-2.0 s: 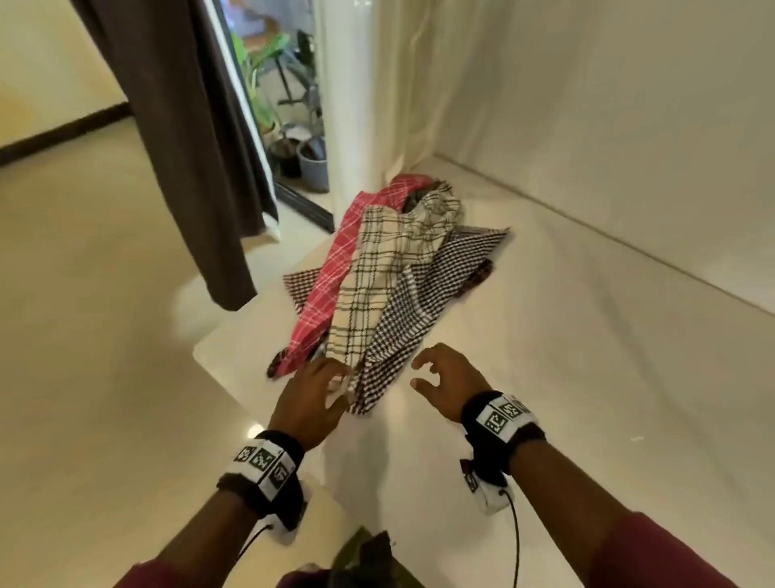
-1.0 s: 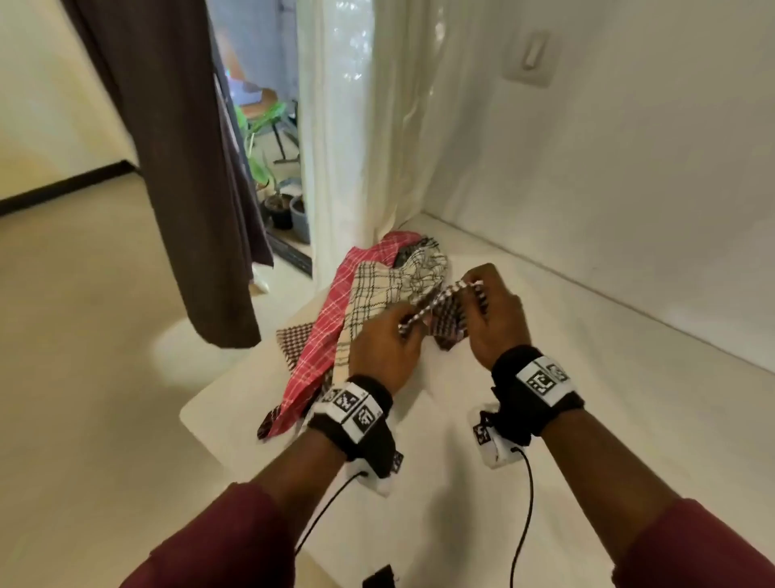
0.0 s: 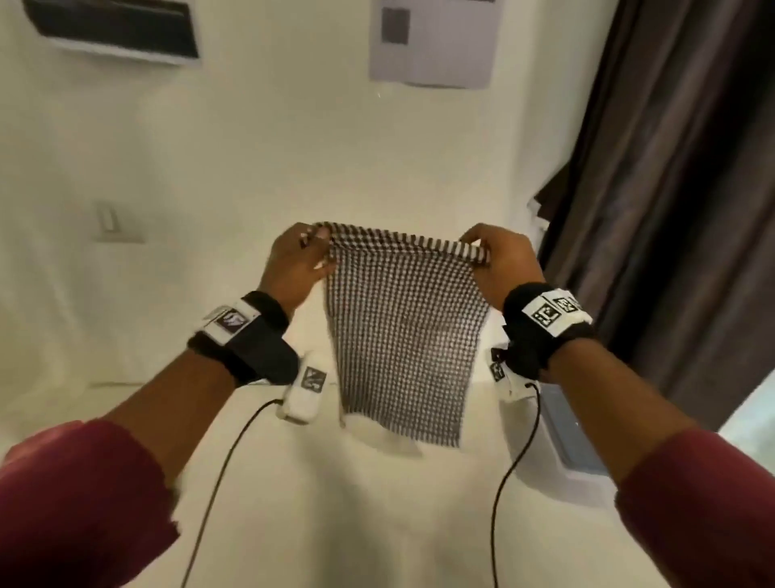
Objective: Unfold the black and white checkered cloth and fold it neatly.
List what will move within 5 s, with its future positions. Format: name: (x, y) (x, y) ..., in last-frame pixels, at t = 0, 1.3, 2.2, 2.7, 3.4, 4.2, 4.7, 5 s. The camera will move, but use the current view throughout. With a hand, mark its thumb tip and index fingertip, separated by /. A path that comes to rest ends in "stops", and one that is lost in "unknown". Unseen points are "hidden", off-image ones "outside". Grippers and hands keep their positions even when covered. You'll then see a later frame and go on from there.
black and white checkered cloth: (403, 333) outside (369, 581) (367, 575) outside outside outside outside
left hand: (327, 230)/(329, 237) (308, 537)/(302, 480) (308, 552)/(313, 449) outside/(306, 551) outside/(301, 568) outside outside outside
right hand: (474, 260)/(462, 254) (329, 580)/(348, 457) (369, 537)/(381, 449) outside/(315, 554) outside/(422, 575) outside outside outside

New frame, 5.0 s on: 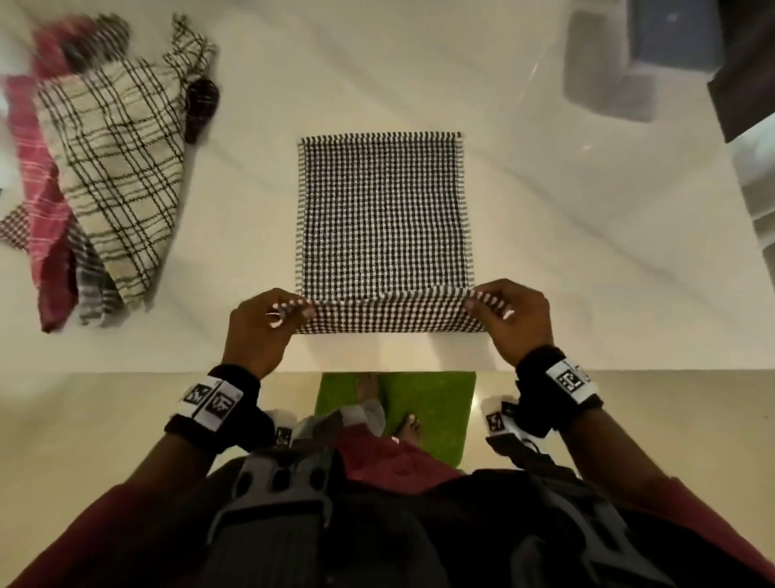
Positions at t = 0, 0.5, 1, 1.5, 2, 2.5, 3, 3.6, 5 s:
black and white checkered cloth: (385, 249) (381, 202) (383, 195) (384, 192) (377, 192) (378, 192) (374, 146) (367, 156) (371, 198)
left hand: (310, 307)/(301, 311) (295, 137)/(296, 170) (305, 141)/(302, 155) (319, 251)/(320, 159) (318, 239)/(316, 152) (322, 264)/(318, 258) (315, 112)/(321, 118) (319, 130)/(321, 119) (369, 232)/(361, 201)
right hand: (469, 301)/(474, 297) (460, 146)/(467, 139) (442, 129)/(450, 123) (345, 251)/(328, 161) (415, 228)/(433, 169) (429, 256)/(422, 252) (445, 115)/(428, 116) (412, 124)/(409, 100) (419, 185)/(438, 155)

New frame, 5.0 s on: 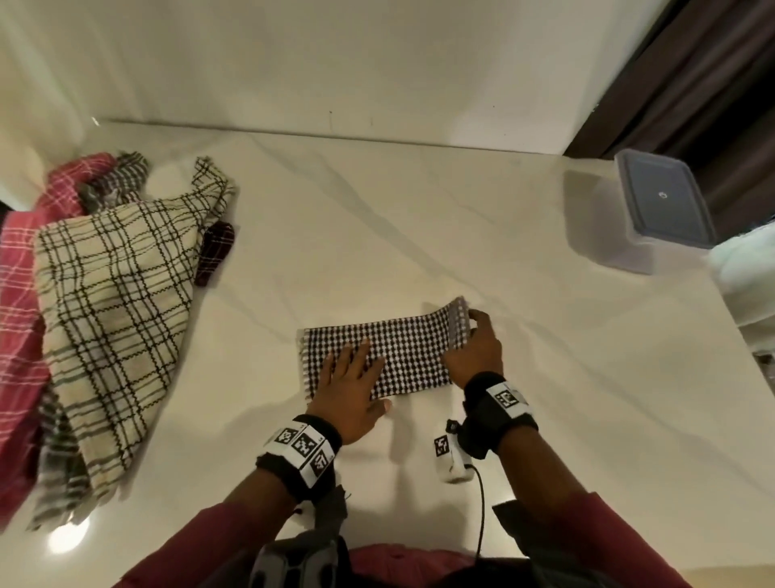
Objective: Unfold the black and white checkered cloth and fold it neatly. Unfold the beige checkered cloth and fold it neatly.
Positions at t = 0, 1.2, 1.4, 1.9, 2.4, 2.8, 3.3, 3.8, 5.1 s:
black and white checkered cloth: (394, 354) (352, 360) (361, 359) (395, 338) (400, 351) (403, 357) (627, 423) outside hidden
left hand: (394, 398)/(382, 353) (338, 380)/(301, 353) (339, 369)/(315, 367) (422, 362)/(410, 347) (392, 366)/(395, 333) (413, 387)/(400, 339) (580, 487)/(587, 408) (617, 477)/(637, 382) (105, 486)/(64, 455)
right hand: (446, 344)/(463, 312) (379, 373)/(380, 337) (378, 374)/(388, 336) (411, 367)/(405, 349) (421, 338)/(422, 341) (417, 367)/(407, 343) (580, 458)/(598, 420) (686, 400)/(730, 378) (144, 441)/(114, 413)

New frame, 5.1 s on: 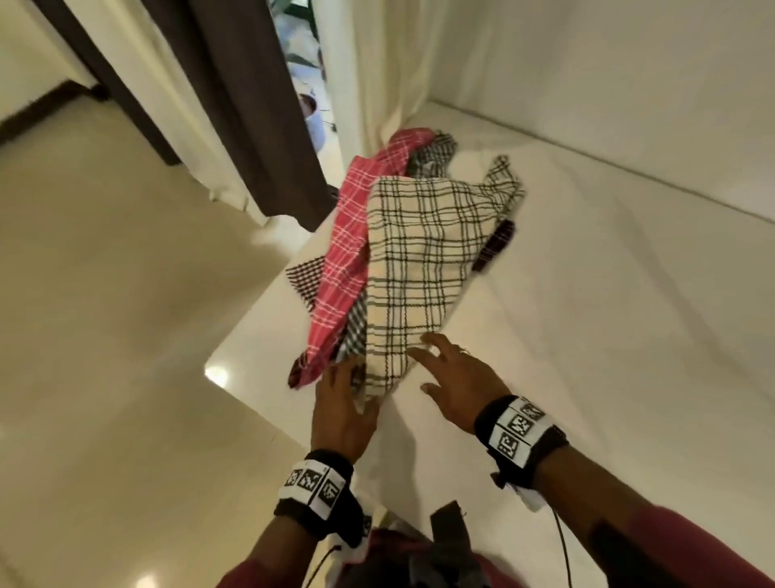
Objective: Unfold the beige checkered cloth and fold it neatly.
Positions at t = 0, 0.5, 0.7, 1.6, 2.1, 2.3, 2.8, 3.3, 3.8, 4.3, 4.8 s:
beige checkered cloth: (421, 255) (433, 244) (458, 222) outside outside outside outside (706, 342) (675, 374) (646, 372) (637, 386)
left hand: (381, 400)/(363, 361) (405, 391)/(366, 340) (445, 316)/(443, 298) unknown
right hand: (425, 385)/(410, 350) (395, 356)/(395, 352) (452, 307)/(457, 301) outside unknown

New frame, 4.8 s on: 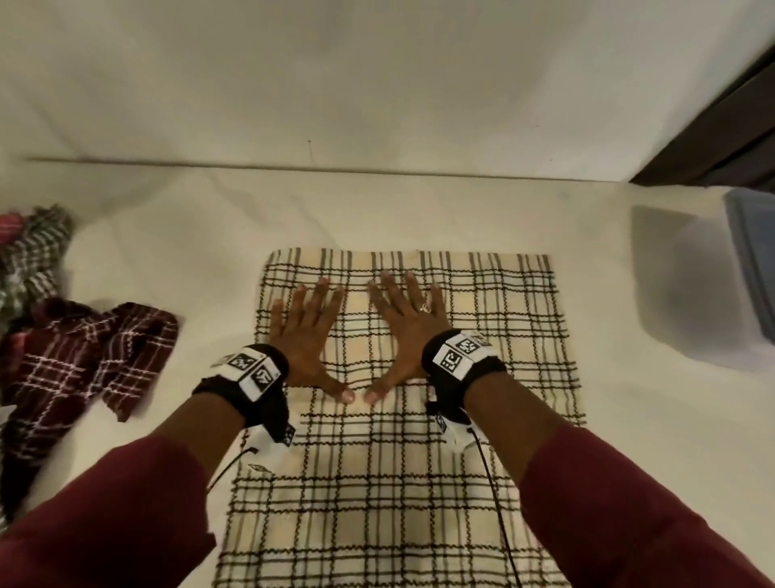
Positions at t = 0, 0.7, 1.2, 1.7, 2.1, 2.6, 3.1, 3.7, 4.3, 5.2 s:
beige checkered cloth: (406, 418) (415, 416) (415, 411) (407, 422) (417, 450) (393, 455) (384, 495) outside outside (412, 487)
left hand: (355, 399)/(339, 288) (340, 384)/(317, 268) (328, 376)/(296, 265) (305, 486)/(295, 328) outside/(306, 442) outside/(262, 507) outside outside outside (322, 394)/(329, 386)
right hand: (369, 400)/(372, 285) (336, 449)/(332, 313) (331, 467)/(332, 323) (404, 493)/(429, 353) outside/(380, 453) outside/(499, 513) outside outside outside (535, 419)/(507, 385)

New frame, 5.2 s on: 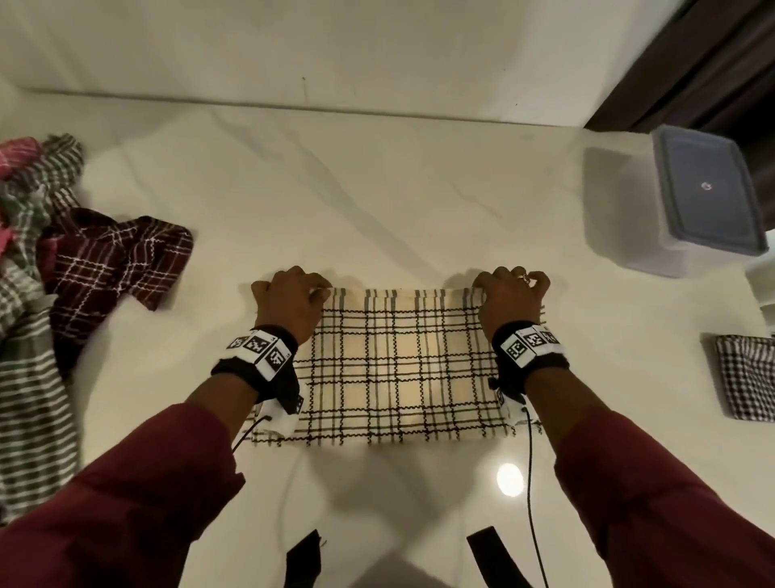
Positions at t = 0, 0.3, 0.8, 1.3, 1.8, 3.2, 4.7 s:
beige checkered cloth: (400, 364) (413, 363) (405, 367) (404, 369) (408, 354) (412, 313) (287, 402)
left hand: (325, 288)/(330, 285) (350, 397)/(338, 293) (319, 453)/(328, 313) (326, 477)/(324, 442) (295, 399)/(303, 400) (378, 348)/(351, 292) (251, 392)/(246, 360)
right hand: (499, 308)/(478, 286) (354, 415)/(370, 306) (468, 423)/(496, 315) (451, 458)/(450, 434) (507, 390)/(491, 380) (380, 345)/(402, 287) (291, 450)/(302, 359)

